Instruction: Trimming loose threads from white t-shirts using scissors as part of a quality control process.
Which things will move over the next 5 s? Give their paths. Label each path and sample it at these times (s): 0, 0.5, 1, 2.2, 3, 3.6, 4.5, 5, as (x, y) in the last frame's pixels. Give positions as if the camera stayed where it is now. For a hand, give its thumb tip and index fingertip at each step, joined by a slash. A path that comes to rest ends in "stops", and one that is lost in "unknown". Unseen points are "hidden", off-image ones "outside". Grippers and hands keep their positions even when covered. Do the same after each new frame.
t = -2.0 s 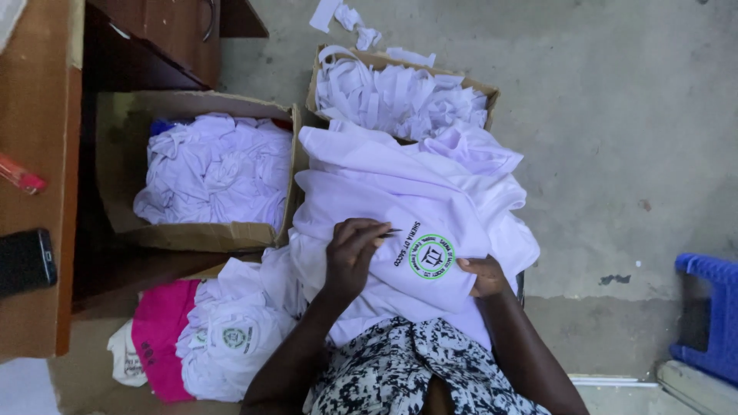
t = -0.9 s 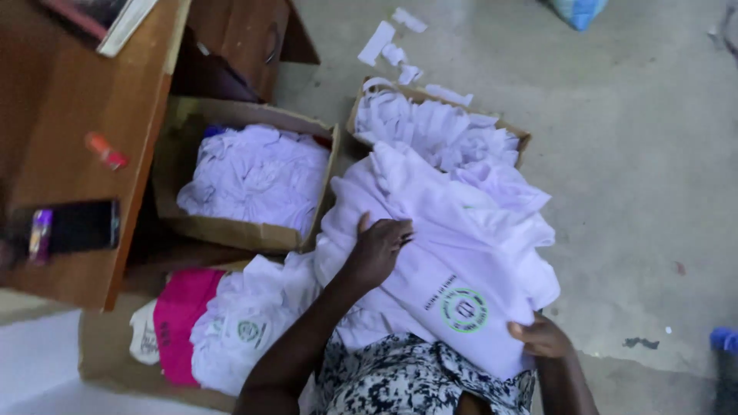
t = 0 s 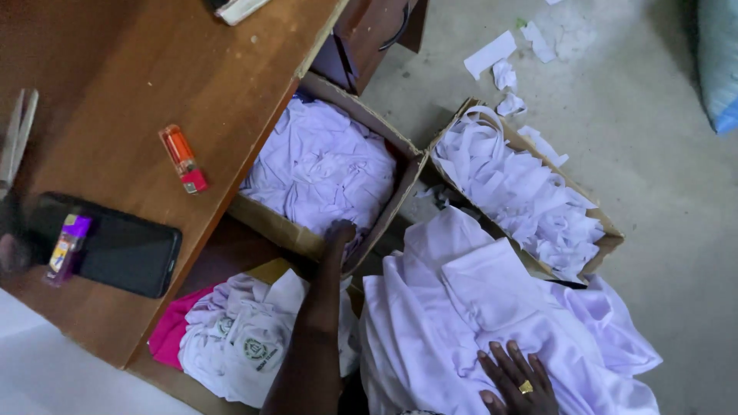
white t-shirt with green logo: (334, 190) (350, 204) outside outside outside outside outside outside
small pink thread snips: (375, 264) (310, 219) outside outside outside outside outside outside
left hand: (354, 229)/(355, 225) (328, 216)/(330, 216) outside outside outside outside outside outside
right hand: (484, 392)/(483, 355) (568, 382)/(538, 366) outside outside outside outside outside outside

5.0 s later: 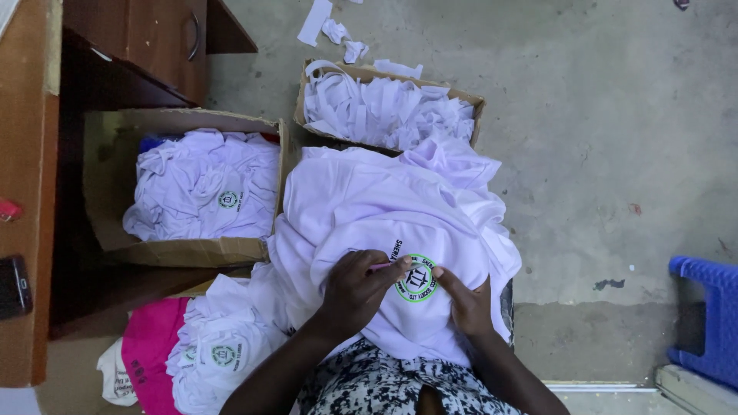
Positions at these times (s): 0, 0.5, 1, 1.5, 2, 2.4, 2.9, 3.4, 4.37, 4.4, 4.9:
small pink thread snips: (390, 266) (393, 273) (397, 273) (397, 273) (399, 278) (401, 278) (401, 280) (399, 276) (395, 268) (395, 269) (393, 275)
left hand: (393, 274)/(408, 259) (402, 280)/(404, 259) (406, 276)/(405, 260) (405, 276)/(408, 261) (400, 278)/(397, 262) (404, 284)/(398, 265) (406, 286)/(403, 266) (402, 278)/(404, 262) (402, 271)/(405, 259) (401, 271)/(404, 260) (394, 279)/(395, 263)
right hand: (431, 270)/(439, 232) (435, 266)/(444, 236) (436, 267)/(442, 241) (434, 268)/(442, 242) (435, 281)/(441, 262) (436, 291)/(440, 275) (435, 286)/(443, 274) (432, 277)/(439, 250) (432, 279)/(438, 245) (431, 278)/(438, 245) (441, 272)/(443, 246)

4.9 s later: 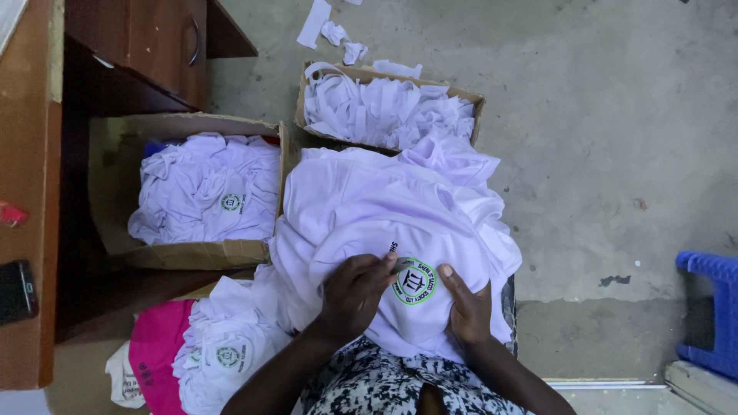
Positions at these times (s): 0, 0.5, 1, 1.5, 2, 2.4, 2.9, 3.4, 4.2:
small pink thread snips: (392, 271) (408, 286) stops
left hand: (393, 275)/(394, 258) (405, 292)/(408, 275) (405, 291)/(408, 275) (407, 286)/(410, 275) (406, 286)/(410, 275) (412, 291)/(415, 275) stops
right hand: (441, 268)/(443, 242) (441, 268)/(437, 250) (437, 267)/(435, 255) (436, 267)/(435, 253) (437, 270)/(435, 255) (439, 265)/(432, 269) (440, 263)/(433, 247) (439, 264)/(432, 247) (437, 266)/(431, 256)

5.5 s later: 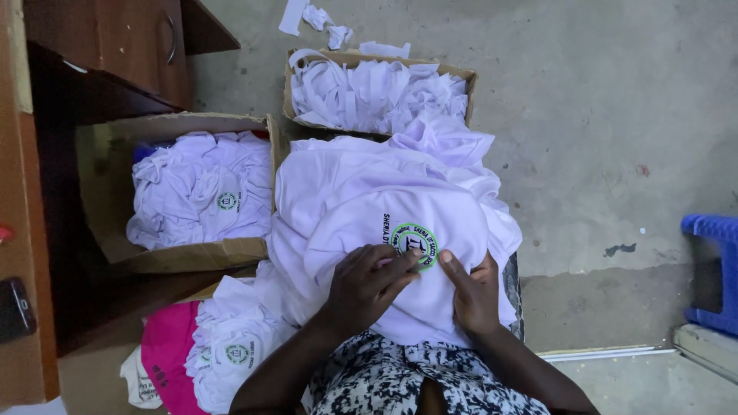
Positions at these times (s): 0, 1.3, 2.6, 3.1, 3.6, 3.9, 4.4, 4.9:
small pink thread snips: (404, 261) (395, 247) (395, 254) (397, 252) (394, 247) stops
left hand: (412, 273)/(418, 251) (402, 261)/(407, 256) (399, 263)/(410, 256) (401, 265)/(415, 255) (399, 267)/(412, 251) (397, 263)/(410, 251) stops
right hand: (441, 243)/(445, 232) (428, 241)/(429, 234) (430, 247)/(432, 238) (434, 246)/(436, 233) (451, 234)/(447, 223) (450, 236)/(445, 224) (444, 236)/(436, 224) (440, 240)/(432, 231)

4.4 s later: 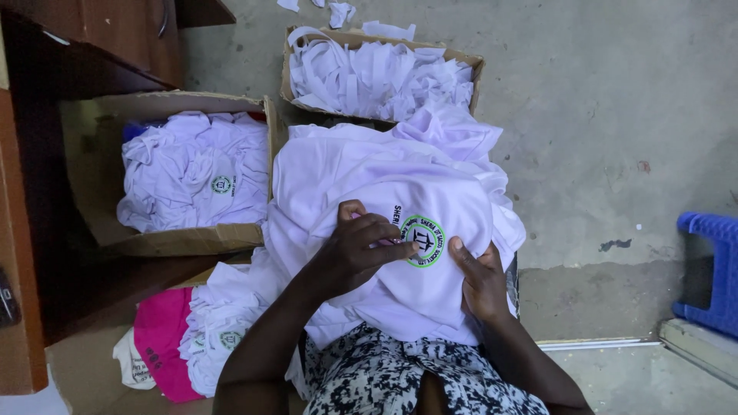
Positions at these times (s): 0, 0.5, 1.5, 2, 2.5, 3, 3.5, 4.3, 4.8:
small pink thread snips: (392, 241) (398, 244) (409, 284) (408, 288) (406, 288) (407, 288) (412, 281) (412, 286) (413, 287)
left hand: (398, 251)/(414, 251) (402, 256)/(414, 254) (411, 288)/(405, 264) (410, 292)/(405, 268) (408, 291)/(405, 270) (408, 295)/(406, 271) (414, 285)/(410, 271) (416, 290)/(408, 270) (417, 293)/(410, 270)
right hand: (452, 232)/(444, 219) (448, 236)/(439, 226) (465, 243)/(462, 221) (446, 268)/(454, 227) (429, 266)/(433, 238) (428, 265)/(430, 237) (428, 263)/(436, 226) (431, 264)/(437, 231) (431, 264)/(439, 232)

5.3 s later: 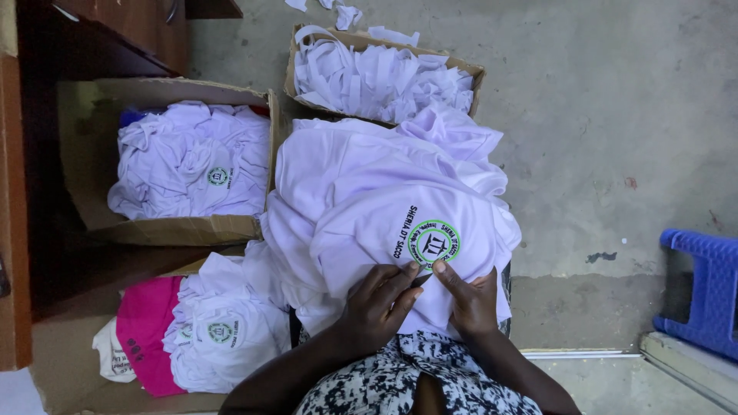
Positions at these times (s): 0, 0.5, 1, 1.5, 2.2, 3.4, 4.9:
small pink thread snips: (416, 282) (416, 275) (411, 277) (413, 275) (407, 271) (403, 267) (401, 260)
left hand: (419, 288)/(415, 266) (417, 282)/(412, 265) (413, 281)/(408, 260) (414, 282)/(416, 269) (411, 277)/(409, 261) (403, 272)/(409, 248) (407, 258)/(412, 239)

